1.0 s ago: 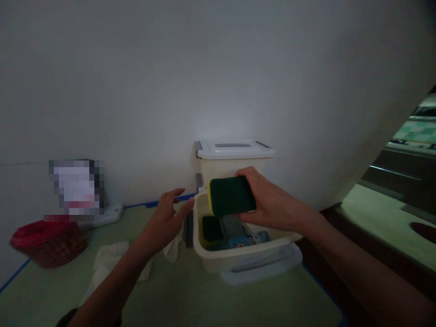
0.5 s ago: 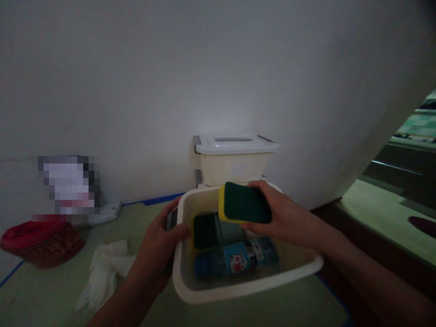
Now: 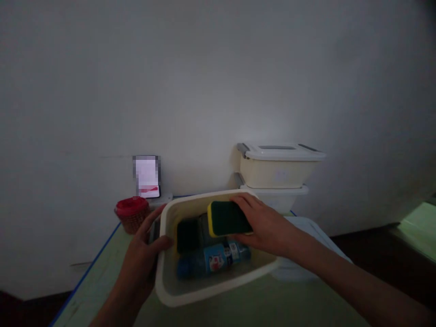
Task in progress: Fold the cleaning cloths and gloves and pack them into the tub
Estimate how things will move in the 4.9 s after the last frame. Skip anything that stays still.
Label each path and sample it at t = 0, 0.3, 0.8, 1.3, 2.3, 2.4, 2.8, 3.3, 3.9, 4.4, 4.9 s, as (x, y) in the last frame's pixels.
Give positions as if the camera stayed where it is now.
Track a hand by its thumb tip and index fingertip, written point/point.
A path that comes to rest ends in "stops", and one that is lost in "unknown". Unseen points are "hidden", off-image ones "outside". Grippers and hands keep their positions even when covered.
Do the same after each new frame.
green and yellow sponge: (229, 218) (220, 226) (215, 230) (215, 230) (223, 227) (227, 229) stops
cream plastic tub: (217, 249) (206, 254) (207, 257) (209, 257) (217, 244) (218, 244) (220, 244) (220, 231) (220, 231) (218, 235) (216, 237)
left hand: (177, 239)/(168, 207) (175, 239)/(165, 209) (174, 241)/(166, 209) (174, 242)/(167, 209) (176, 227)/(170, 206) (175, 227)/(169, 207) (175, 228)/(168, 206) (164, 193)/(169, 191) (173, 193)/(169, 182) (166, 215)/(174, 205) (174, 222)/(175, 202)
right hand: (233, 236)/(227, 202) (228, 240)/(213, 213) (233, 232)/(214, 222) (229, 243)/(209, 222) (229, 218)/(222, 214) (241, 208)/(235, 200) (257, 205)/(252, 201) (250, 203)/(245, 200) (249, 202)/(243, 200) (254, 202)/(246, 201) (257, 198)/(250, 203)

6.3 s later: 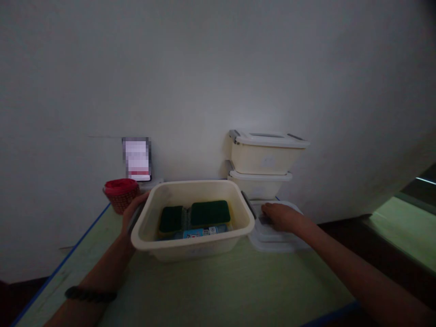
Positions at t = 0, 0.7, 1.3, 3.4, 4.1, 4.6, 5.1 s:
cream plastic tub: hidden (197, 221) (198, 248) stops
white lid with grey handle: (281, 227) (292, 210) (184, 185) (196, 171) (196, 207) stops
right hand: (274, 221)/(265, 219) (290, 207)/(286, 201) (216, 189)/(205, 180) (238, 180)/(234, 179) (215, 183)/(213, 187) (214, 182)/(210, 185) (207, 186)/(204, 180)

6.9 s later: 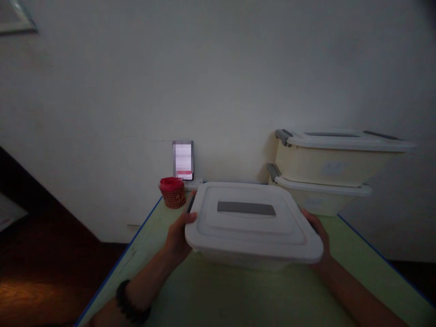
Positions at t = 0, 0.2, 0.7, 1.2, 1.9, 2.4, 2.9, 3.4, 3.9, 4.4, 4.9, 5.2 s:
cream plastic tub: (249, 261) (248, 263) (249, 263) (249, 263) (244, 260) (242, 265) (249, 267) (338, 280) (363, 281) stops
white lid with grey handle: (249, 219) (248, 220) (248, 219) (248, 220) (243, 217) (240, 220) (247, 219) (326, 228) (355, 230) (350, 232) stops
cream storage box with lid: (319, 198) (319, 198) (319, 198) (319, 198) (319, 198) (319, 198) (319, 198) (319, 198) (319, 198) (319, 198) (366, 172) (365, 169)
white lid with grey handle: (341, 140) (341, 140) (341, 140) (341, 140) (341, 140) (341, 140) (341, 140) (341, 140) (341, 140) (341, 140) (338, 133) (340, 131)
left hand: (194, 214)/(198, 192) (193, 217)/(192, 186) (189, 203)/(199, 203) (186, 197)/(210, 201) (188, 197)/(198, 198) (183, 196)/(198, 196) unknown
right hand: (297, 210)/(292, 213) (297, 209)/(292, 212) (296, 206)/(285, 207) unknown

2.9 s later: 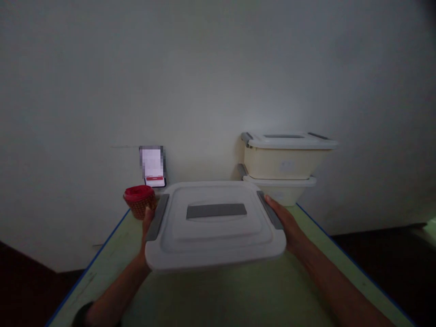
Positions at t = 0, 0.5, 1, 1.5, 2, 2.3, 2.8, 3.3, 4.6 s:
cream plastic tub: (216, 268) (290, 264) (307, 260) (307, 259) (307, 259) (307, 259) (307, 259) (307, 259) (285, 213)
white lid with grey handle: (216, 221) (282, 219) (303, 218) (299, 220) (299, 220) (299, 220) (299, 220) (299, 220) (285, 199)
cream storage box with lid: (281, 190) (281, 190) (281, 190) (281, 190) (278, 182) (279, 182) (284, 166) (318, 167) (295, 171)
cream storage box with grey latches: (285, 163) (285, 163) (285, 163) (285, 163) (284, 160) (286, 159) (300, 131) (363, 77) (318, 116)
white lid with grey handle: (287, 140) (287, 140) (287, 140) (287, 140) (289, 135) (290, 134) (306, 99) (389, 5) (329, 75)
right hand: (266, 194)/(255, 202) (322, 199)/(306, 206) (327, 201)/(318, 192) (329, 187)/(324, 179) (299, 178)/(305, 160) (300, 174)/(298, 165) (313, 150)/(312, 143) (390, 130)/(366, 122) (320, 179)/(313, 174)

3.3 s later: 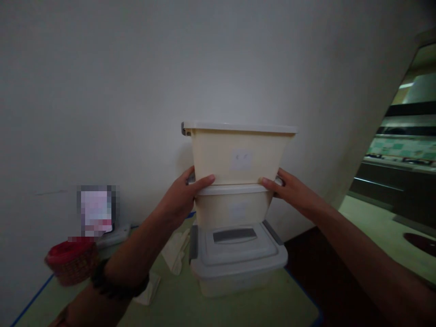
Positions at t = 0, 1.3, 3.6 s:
cream plastic tub: (238, 282) (229, 240) (225, 224)
white lid with grey handle: (236, 246) (230, 226) (225, 212)
cream storage box with lid: (233, 205) (234, 201) (225, 190)
cream storage box with grey latches: (238, 156) (237, 164) (226, 159)
white lid with grey handle: (240, 127) (236, 142) (227, 141)
left hand: (214, 177)/(211, 166) (214, 220)/(199, 197) (210, 182)/(200, 169)
right hand: (262, 180)/(258, 171) (251, 205)/(250, 200) (248, 189)/(248, 186)

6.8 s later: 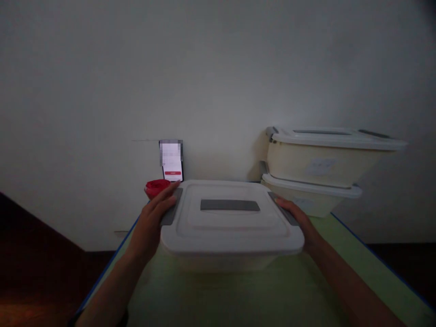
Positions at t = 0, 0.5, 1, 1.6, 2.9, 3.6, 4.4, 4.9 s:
cream storage box with grey latches: (230, 259) (231, 268) (228, 267) (223, 272) (220, 269) (218, 270) (217, 262) (207, 233)
white lid with grey handle: (230, 214) (229, 221) (228, 222) (223, 225) (217, 225) (214, 228) (211, 220) (282, 204)
right hand: (275, 199)/(263, 196) (272, 201)/(260, 202) (271, 202)/(259, 200) (269, 214)/(259, 199) (221, 221)/(221, 206) (195, 211)/(212, 216) (194, 198)/(213, 213) (261, 181)/(287, 198)

